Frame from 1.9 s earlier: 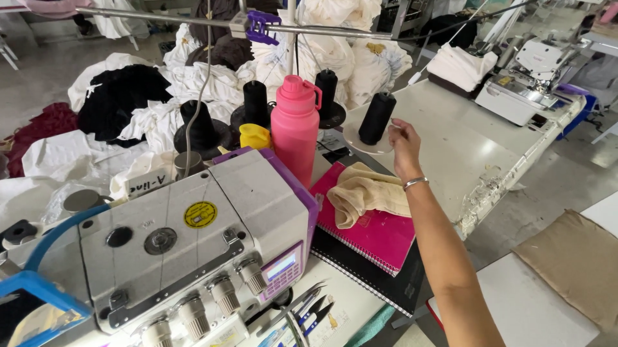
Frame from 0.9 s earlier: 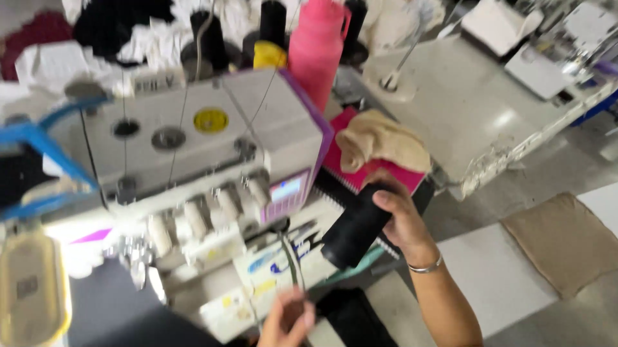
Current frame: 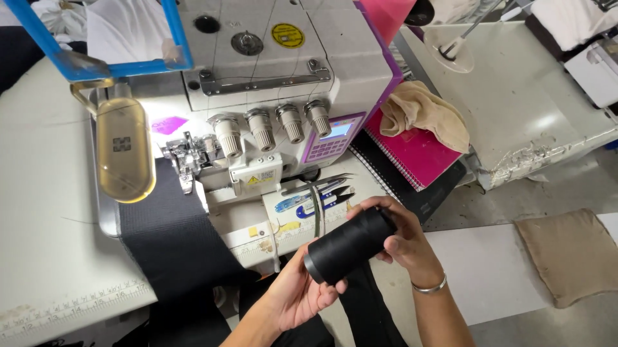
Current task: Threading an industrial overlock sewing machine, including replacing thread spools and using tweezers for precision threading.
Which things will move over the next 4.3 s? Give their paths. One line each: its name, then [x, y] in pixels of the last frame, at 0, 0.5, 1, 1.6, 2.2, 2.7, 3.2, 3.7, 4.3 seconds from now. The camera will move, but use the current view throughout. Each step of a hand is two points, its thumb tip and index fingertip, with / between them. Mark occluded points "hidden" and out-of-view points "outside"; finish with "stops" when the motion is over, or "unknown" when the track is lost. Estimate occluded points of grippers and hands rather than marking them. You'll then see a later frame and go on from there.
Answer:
black thread cone: [350, 246] [346, 246] [351, 240] [340, 256] [350, 246] [380, 226] [378, 234] [374, 230] [362, 236]
left hand: [317, 241]/[353, 262] [310, 237]/[347, 263] [337, 268]/[326, 244] [317, 273]/[310, 287] [298, 261]/[300, 269] [251, 282]/[256, 293] [334, 263]/[319, 241] [252, 286]/[250, 302] [320, 248]/[319, 243]
right hand: [388, 238]/[363, 210] [378, 239]/[357, 208] [369, 231]/[369, 211] [369, 260]/[363, 220] [376, 256]/[374, 218] [403, 235]/[409, 202] [401, 252]/[408, 213] [381, 265]/[391, 252] [379, 279]/[385, 243]

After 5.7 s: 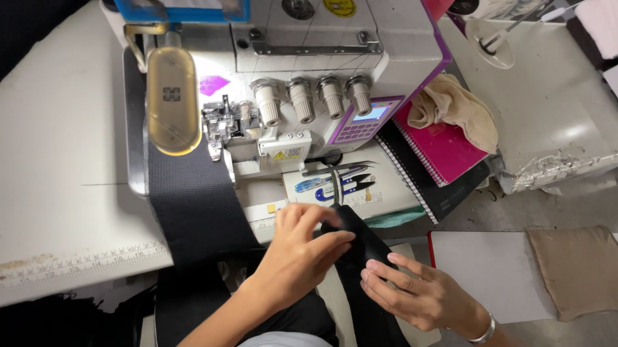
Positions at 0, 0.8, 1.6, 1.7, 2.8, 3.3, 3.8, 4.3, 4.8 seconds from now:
black thread cone: [363, 245] [384, 232] [375, 248] [377, 257] hidden [472, 228] [425, 223] [448, 228] [424, 236]
left hand: [348, 243]/[351, 233] [256, 346]/outside [329, 225]/[328, 230] [309, 206]/[307, 215] [88, 289]/[83, 276] unknown
right hand: [373, 287]/[362, 283] [395, 266]/[385, 267] [396, 282]/[386, 286] [408, 291]/[398, 289] unknown

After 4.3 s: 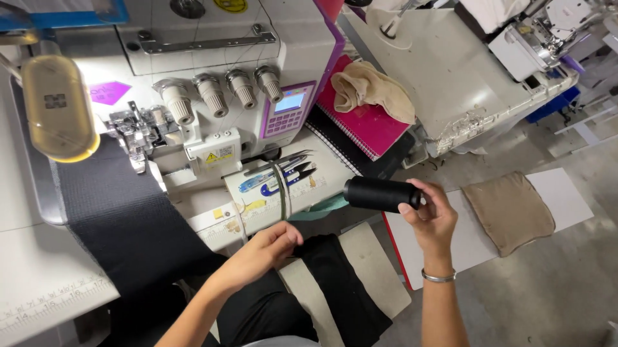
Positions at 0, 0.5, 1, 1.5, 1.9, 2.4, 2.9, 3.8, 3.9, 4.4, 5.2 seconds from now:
black thread cone: [381, 194] [361, 205] [372, 212] [401, 167] [458, 5] outside [409, 13] [409, 13] [409, 13] [409, 13] outside
left hand: [296, 236]/[301, 242] [317, 236]/[323, 254] [249, 263]/[251, 272] [249, 233]/[251, 243] [379, 124]/[381, 129] [409, 61]/[410, 64] [383, 58]/[381, 66] [375, 114]/[374, 117] [371, 120]/[366, 128] [448, 4]/outside outside
right hand: [401, 204]/[411, 183] [376, 231]/[388, 209] [387, 239]/[397, 228] [416, 182]/[433, 158] [457, 23]/outside outside [415, 113]/[434, 104] [397, 127]/[390, 123] [412, 87]/[403, 87] [374, 115]/[371, 122] [402, 100]/[396, 101]

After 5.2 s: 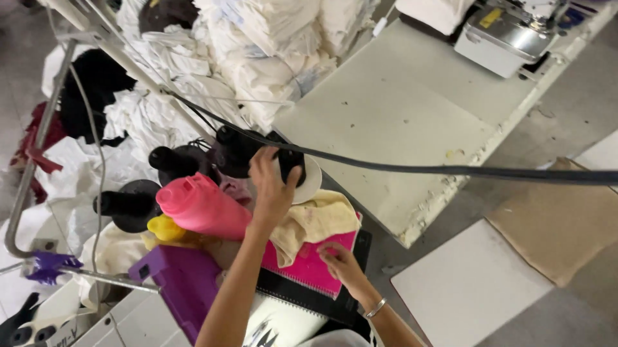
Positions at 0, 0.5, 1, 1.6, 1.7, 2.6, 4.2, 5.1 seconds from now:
black thread cone: [292, 165] [288, 190] stops
pink spiral notebook: [307, 260] [307, 260] [296, 282] [284, 292] [284, 290] [265, 341] stops
black spiral notebook: [314, 297] [314, 326] [320, 332] [317, 336] [316, 335] outside stops
beige cloth: [315, 222] [315, 222] [315, 222] [315, 222] [315, 222] [298, 256] [262, 306] [262, 306]
left hand: [294, 172]/[282, 152] [296, 323]/[279, 308] [298, 311]/[288, 291] [290, 334]/[272, 308] [290, 332]/[281, 317] [296, 280]/[284, 276] [286, 321]/[311, 308] outside
right hand: [323, 252]/[318, 253] [362, 267]/[362, 279] [367, 272]/[366, 283] [340, 274]/[338, 268] [338, 271]/[336, 264] outside outside [250, 318]/[244, 315]

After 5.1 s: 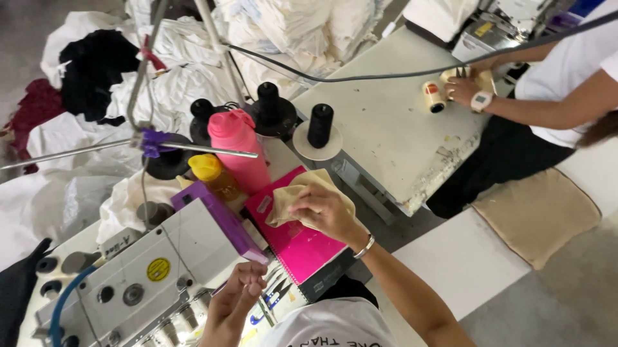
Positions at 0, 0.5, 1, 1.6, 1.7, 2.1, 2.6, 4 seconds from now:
left hand: [259, 284]/[265, 291] [245, 259]/[245, 254] [311, 221]/[297, 220] [315, 239]/[313, 219] [313, 243]/[316, 233] [294, 230]/[293, 240] [316, 165]/[317, 183] outside
right hand: [292, 214]/[290, 209] [285, 239]/[284, 239] [315, 221]/[313, 224] [310, 234]/[313, 242] [311, 237]/[313, 244] [297, 241]/[298, 241] [315, 103]/[318, 108] outside

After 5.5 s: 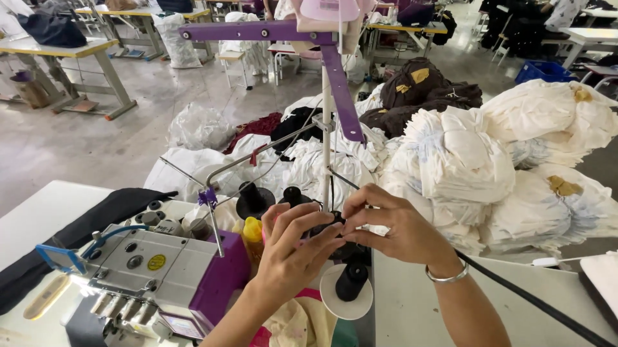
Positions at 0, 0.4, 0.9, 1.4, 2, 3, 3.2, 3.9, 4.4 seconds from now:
left hand: [343, 238]/[340, 228] [318, 238]/[325, 249] [326, 250]/[324, 231] [324, 240]/[324, 260] [341, 154]/[344, 138] [362, 152]/[360, 143] [348, 145]/[352, 149] [278, 301]/[286, 313] [264, 288]/[270, 308]
right hand: [347, 237]/[343, 233] [332, 241]/[332, 240] [339, 244]/[337, 244] [334, 255]/[331, 247] [390, 133]/[390, 130] [367, 142]/[371, 140] [367, 144]/[371, 138] [284, 304]/[283, 301] [260, 303]/[258, 299]

